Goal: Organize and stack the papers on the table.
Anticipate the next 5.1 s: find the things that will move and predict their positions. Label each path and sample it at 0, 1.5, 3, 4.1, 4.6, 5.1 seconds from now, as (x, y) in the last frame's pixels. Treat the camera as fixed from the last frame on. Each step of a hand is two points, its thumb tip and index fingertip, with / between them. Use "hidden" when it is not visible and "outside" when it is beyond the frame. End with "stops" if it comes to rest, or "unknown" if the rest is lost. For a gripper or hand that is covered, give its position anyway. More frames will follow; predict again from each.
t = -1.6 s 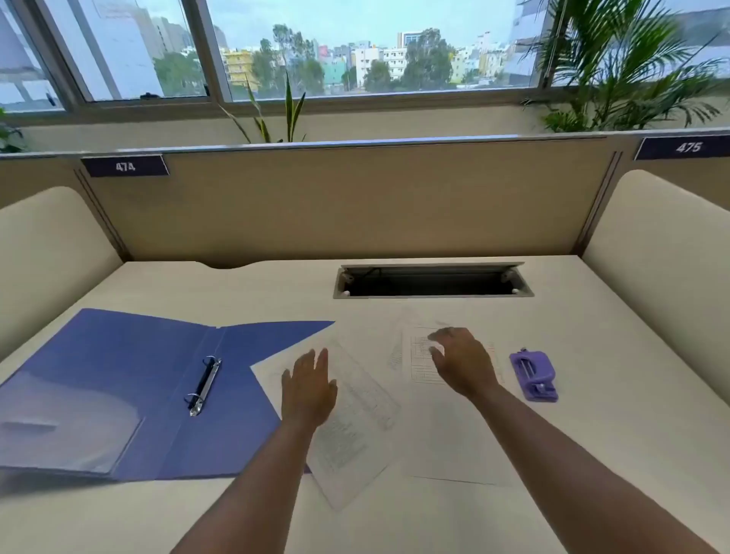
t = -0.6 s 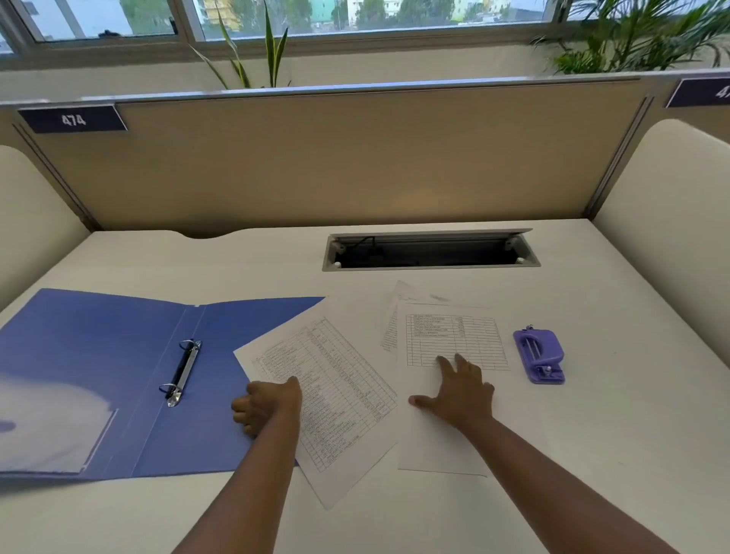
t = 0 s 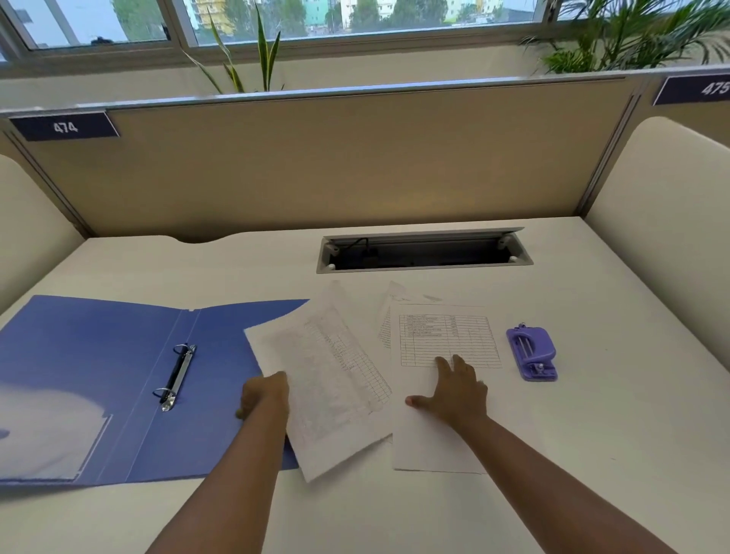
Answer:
printed sheet with long table: (325, 383) (337, 327) (364, 353) (366, 346) (352, 341) (350, 341)
printed sheet with handwritten notes: (383, 323) (383, 323) (383, 323) (383, 323) (383, 323) (440, 373)
left hand: (282, 375)/(278, 388) (277, 309)/(281, 301) (296, 303)/(276, 287) (309, 316)/(310, 298) (294, 318)/(301, 307) (293, 319)/(297, 309)
right hand: (406, 396)/(440, 353) (507, 365)/(505, 359) (421, 328)/(418, 335) (429, 333)/(419, 343) (448, 392)/(486, 378) (448, 391)/(476, 377)

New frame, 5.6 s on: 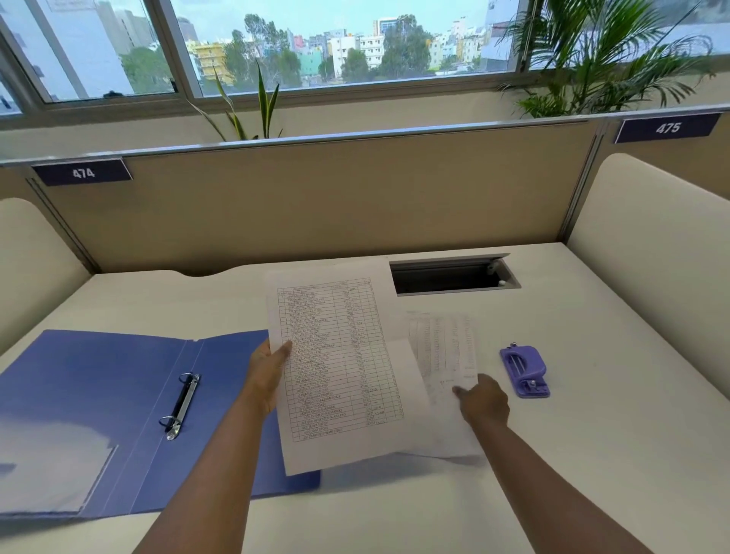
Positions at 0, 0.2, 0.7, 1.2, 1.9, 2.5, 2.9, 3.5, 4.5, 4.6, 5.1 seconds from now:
printed sheet with long table: (343, 363) (341, 363) (327, 376) (320, 390) hidden hidden hidden hidden hidden hidden hidden
printed sheet with handwritten notes: (437, 383) (439, 355) (465, 266) (389, 313) (371, 348) (373, 371) (381, 362) (382, 384) (388, 348) (390, 351) (395, 352)
left hand: (291, 343)/(296, 333) (287, 345)/(292, 336) (270, 360)/(271, 353) (288, 338)/(287, 310) (320, 313)/(316, 305) (320, 316)/(317, 306) (328, 314)/(330, 299) (321, 341)/(323, 333) (342, 304)/(341, 299) (346, 305)/(342, 302) (346, 315)/(348, 312)
right hand: (458, 389)/(473, 385) (480, 353)/(475, 360) (518, 290)/(513, 296) (451, 322)/(444, 327) (421, 348)/(417, 342) (410, 356)/(409, 348) (445, 341)/(408, 326) (424, 350)/(422, 347) (436, 320)/(437, 312) (439, 323)/(441, 315) (443, 327)/(437, 320)

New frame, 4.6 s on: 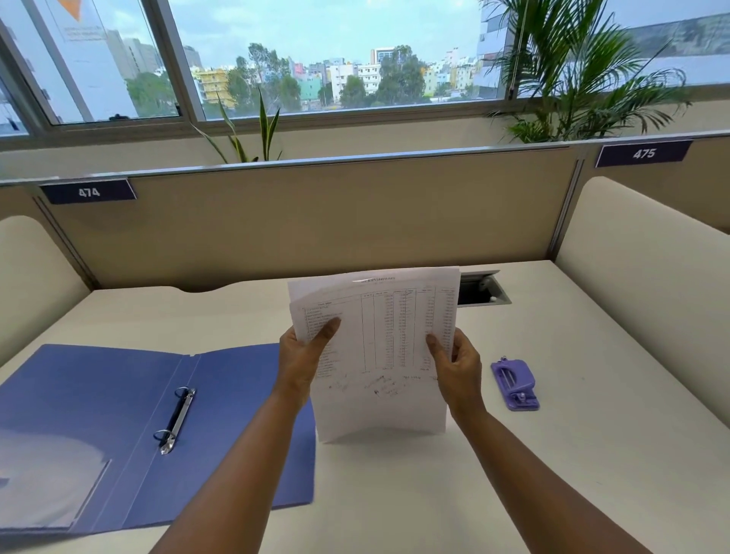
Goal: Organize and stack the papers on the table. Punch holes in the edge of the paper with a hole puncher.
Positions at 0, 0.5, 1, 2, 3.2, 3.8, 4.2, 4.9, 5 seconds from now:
printed sheet with handwritten notes: (378, 355) (380, 357) (378, 346) (399, 375) (410, 409) stops
purple hole puncher: (514, 383) (514, 383) (514, 383) (514, 383) (499, 370) (474, 365) (474, 370) (472, 376) (472, 376)
left hand: (340, 317)/(336, 314) (340, 327)/(342, 325) (344, 327)/(339, 317) (364, 355)/(361, 353) (370, 383)/(367, 384) stops
right hand: (429, 335)/(432, 327) (434, 340)/(428, 333) (424, 346)/(419, 339) (445, 371)/(441, 373) (506, 370)/(512, 376) (483, 366)/(486, 365) (480, 368)/(485, 366) (471, 373)/(478, 372) (472, 372)/(478, 371)

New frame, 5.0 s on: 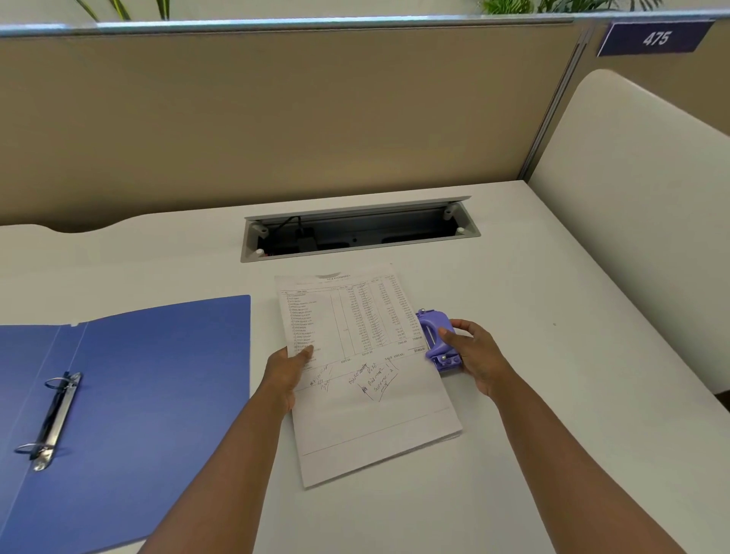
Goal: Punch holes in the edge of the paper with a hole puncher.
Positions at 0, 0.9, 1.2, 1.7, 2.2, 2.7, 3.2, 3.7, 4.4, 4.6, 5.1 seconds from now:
printed sheet with handwritten notes: (360, 368) (365, 371) (364, 371) (357, 302) (365, 269) (360, 360) (357, 369) (362, 364) stops
purple hole puncher: (439, 339) (441, 331) (450, 337) (451, 336) (452, 334) (453, 333) (453, 333) (453, 333) (445, 338) stops
left hand: (311, 345)/(308, 343) (310, 347)/(307, 343) (310, 346)/(308, 344) (308, 297)/(313, 288) (319, 295)/(321, 287) (322, 361)/(310, 357) (378, 318)/(395, 297) (407, 307)/(407, 307) (416, 312)/(406, 308) stops
right hand: (437, 328)/(443, 324) (445, 322)/(447, 317) (456, 324)/(457, 321) (411, 303)/(409, 291) (415, 297)/(415, 283) (416, 351)/(433, 368) (411, 351)/(415, 368) (415, 352)/(417, 363) (446, 320)/(458, 335) (440, 321)/(453, 338) (440, 322)/(448, 337)

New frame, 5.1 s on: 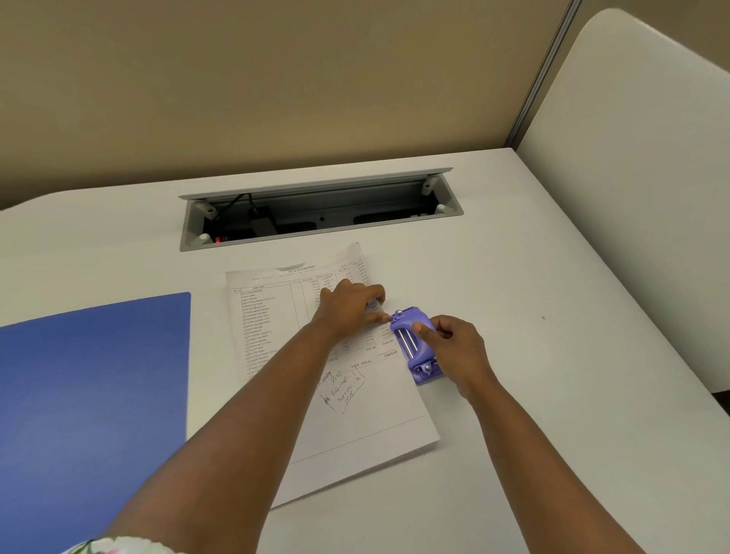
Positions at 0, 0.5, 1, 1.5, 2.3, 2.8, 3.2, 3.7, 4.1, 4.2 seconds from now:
printed sheet with handwritten notes: (331, 370) (332, 365) (332, 371) (330, 385) (329, 379) (336, 374) stops
left hand: (390, 311)/(379, 300) (389, 297)/(383, 298) (384, 300)/(381, 304) (384, 296)/(388, 289) (238, 344)/(230, 341) (242, 325)/(255, 334) (254, 341)/(257, 350) (279, 346)/(257, 327) (271, 342)/(249, 335) (272, 343)/(252, 335)
right hand: (415, 322)/(425, 340) (409, 323)/(418, 342) (405, 319)/(410, 332) (404, 332)/(420, 349) (406, 331)/(425, 347) (405, 330)/(423, 346) (406, 330)/(427, 348) stops

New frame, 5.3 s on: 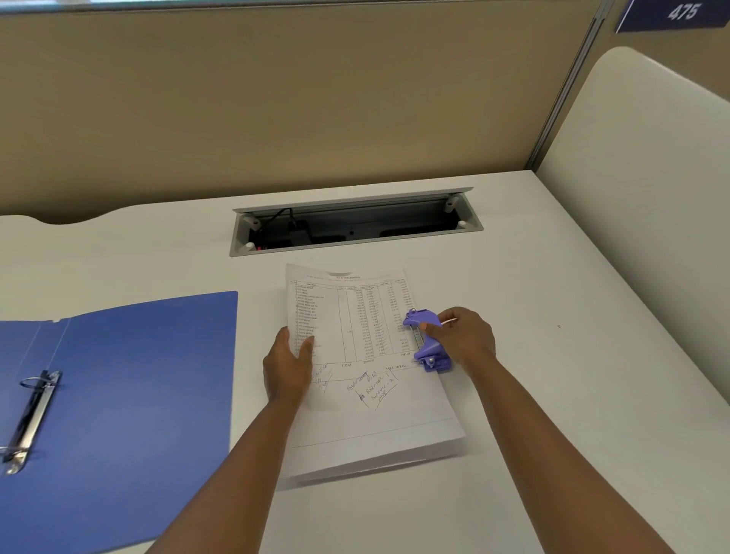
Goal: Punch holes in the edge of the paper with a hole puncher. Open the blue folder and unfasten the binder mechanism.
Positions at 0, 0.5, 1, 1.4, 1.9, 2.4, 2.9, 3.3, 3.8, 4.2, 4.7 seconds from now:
printed sheet with handwritten notes: (365, 368) (364, 370) (365, 366) (366, 365) (365, 367) (366, 365) (364, 365) (363, 365) (356, 351) (348, 364) (338, 374)
purple hole puncher: (429, 339) (430, 339) (431, 339) (429, 339) (429, 340) (430, 340) (437, 339) (469, 332) (476, 337) stops
left hand: (310, 334)/(289, 327) (321, 348)/(307, 341) (309, 333)/(305, 339) (308, 332)/(304, 339) (307, 332)/(302, 338) (307, 332)/(301, 338) (306, 332)/(301, 339) (307, 333)/(300, 339) (303, 329)/(299, 329) (289, 338)/(288, 340) (270, 350)/(266, 365)
right hand: (421, 319)/(437, 327) (433, 312)/(442, 332) (445, 283)/(444, 301) (445, 286)/(449, 295) (452, 301)/(451, 299) (441, 282)/(447, 293) (429, 315)/(435, 329) (465, 309)/(474, 325) (458, 299)/(460, 298) (407, 348)/(410, 351) (393, 353)/(401, 353)

